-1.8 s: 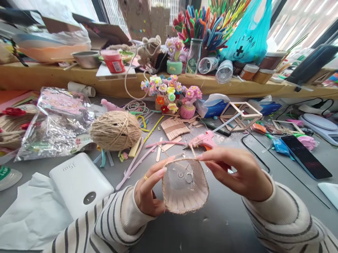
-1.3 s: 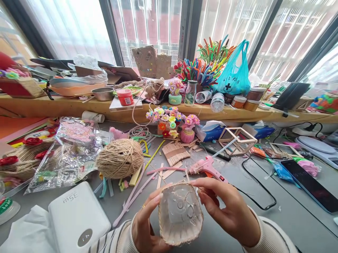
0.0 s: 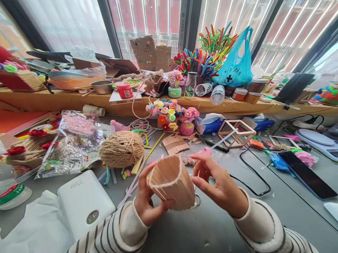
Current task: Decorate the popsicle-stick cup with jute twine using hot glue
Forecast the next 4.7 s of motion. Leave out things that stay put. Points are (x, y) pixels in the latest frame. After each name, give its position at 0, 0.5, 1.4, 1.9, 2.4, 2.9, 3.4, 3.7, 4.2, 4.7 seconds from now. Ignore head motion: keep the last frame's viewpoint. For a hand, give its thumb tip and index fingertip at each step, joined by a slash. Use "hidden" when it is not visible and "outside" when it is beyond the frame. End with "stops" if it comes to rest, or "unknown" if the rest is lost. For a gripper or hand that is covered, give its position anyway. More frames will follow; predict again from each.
popsicle-stick cup with twine trim: (172, 183) (174, 171) (166, 170) (163, 173) (165, 179) (178, 211) (180, 216) (175, 185) (170, 176) (171, 174)
left hand: (171, 199)/(157, 163) (163, 181)/(170, 160) (162, 168)/(174, 157) (165, 171)/(168, 159) (163, 183)/(170, 166) (167, 229)/(190, 195) (173, 241)/(195, 210) (177, 199)/(180, 170) (182, 186)/(167, 159) (184, 188)/(159, 162)
right hand: (191, 179)/(187, 160) (177, 194)/(186, 161) (168, 214)/(176, 173) (167, 219)/(167, 182) (188, 207)/(183, 203) (204, 183)/(201, 186) (190, 206)/(188, 208) (194, 184)/(191, 175) (184, 183)/(189, 179) (183, 180)/(188, 170)

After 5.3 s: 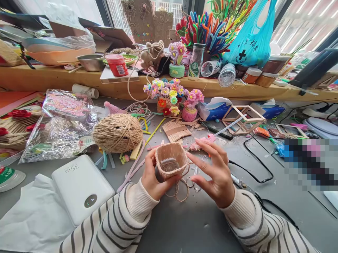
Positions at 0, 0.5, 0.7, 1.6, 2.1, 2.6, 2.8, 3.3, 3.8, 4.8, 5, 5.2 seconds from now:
left hand: (180, 175)/(161, 149) (178, 174)/(161, 149) (179, 175)/(161, 149) (180, 174)/(161, 149) (181, 174)/(161, 149) (180, 174)/(161, 149) (180, 173)/(160, 149) (180, 174)/(160, 150) (181, 174)/(160, 149) (180, 174)/(156, 143) stops
right hand: (192, 178)/(187, 156) (192, 191)/(187, 162) (193, 191)/(189, 162) (192, 191)/(188, 163) (191, 190)/(187, 162) (190, 190)/(188, 161) (192, 190)/(190, 161) (190, 189)/(187, 163) (189, 188)/(188, 163) (187, 187)/(190, 160) (189, 187)/(192, 159) (188, 186)/(188, 161)

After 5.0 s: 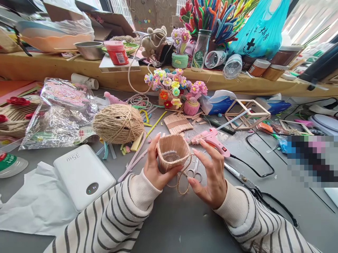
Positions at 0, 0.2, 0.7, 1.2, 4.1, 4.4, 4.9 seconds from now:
popsicle-stick cup with twine trim: (173, 154) (173, 154) (173, 154) (173, 154) (183, 177) (179, 167) (184, 170)
left hand: (181, 166)/(158, 135) (180, 167)/(159, 135) (181, 166)/(160, 135) (181, 167)/(161, 135) (179, 180)/(181, 141) (183, 183)/(175, 140) (183, 193)/(177, 143)
right hand: (190, 178)/(193, 151) (189, 177)/(190, 153) (190, 175)/(189, 154) (189, 175)/(189, 154) (206, 163)/(209, 166) (200, 170)/(194, 159) (197, 183)/(196, 180)

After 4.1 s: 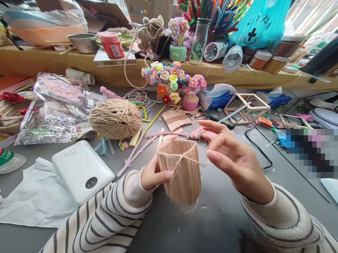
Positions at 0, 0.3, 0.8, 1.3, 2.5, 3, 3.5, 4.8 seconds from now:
popsicle-stick cup with twine trim: (181, 171) (177, 161) (182, 164) (183, 165) (176, 157) stops
left hand: (177, 174)/(179, 135) (181, 177)/(173, 134) (181, 186)/(175, 138) (182, 181)/(177, 138) (185, 160)/(163, 131) (188, 165)/(162, 131) (190, 171)/(160, 133) (179, 157)/(172, 132)
right hand: (203, 156)/(207, 159) (197, 163)/(192, 153) (194, 175)/(193, 173) (193, 168)/(194, 168) (179, 136)/(181, 140) (180, 135)/(180, 138) (182, 135)/(183, 138) (180, 141)/(182, 144)

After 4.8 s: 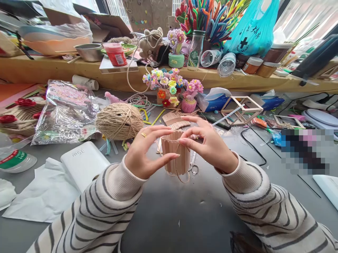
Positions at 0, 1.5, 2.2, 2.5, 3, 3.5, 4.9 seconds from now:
popsicle-stick cup with twine trim: (176, 153) (174, 151) (168, 150) (168, 147) (170, 147) (176, 154) (186, 159)
small silver scissors: (193, 164) (193, 164) (193, 164) (199, 167) (204, 171) (218, 163) (193, 182)
left hand: (177, 154)/(171, 132) (179, 143)/(175, 127) (165, 139)/(155, 123) (164, 141)/(154, 123) (159, 138)/(145, 122) (167, 147)/(152, 131) (182, 166)/(173, 147)
right hand: (178, 140)/(181, 143) (177, 149)/(176, 138) (199, 170)/(197, 170) (201, 167)/(206, 173) (217, 174)/(214, 178) (215, 165)/(217, 170) (186, 193)/(200, 193)

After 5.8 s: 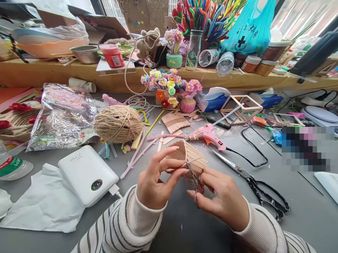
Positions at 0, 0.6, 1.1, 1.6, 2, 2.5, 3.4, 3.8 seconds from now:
popsicle-stick cup with twine trim: (189, 160) (190, 159) (190, 159) (190, 159) (191, 160) (191, 161) (189, 159) (169, 148)
small silver scissors: (195, 181) (197, 180) (196, 179) (198, 183) (198, 182) (199, 182) (202, 187) (207, 167)
left hand: (183, 169)/(175, 149) (185, 168)/(177, 148) (186, 169)/(179, 149) (185, 169)/(179, 149) (186, 170)/(180, 151) (186, 170)/(180, 151) (185, 169)/(179, 151) (168, 156)/(161, 140)
right hand: (191, 188)/(204, 195) (195, 184)/(208, 197) (195, 185)/(207, 196) (192, 192)/(207, 195) (192, 191)/(211, 197) (195, 185)/(212, 198) (191, 200)/(208, 189) (203, 176)/(215, 177)

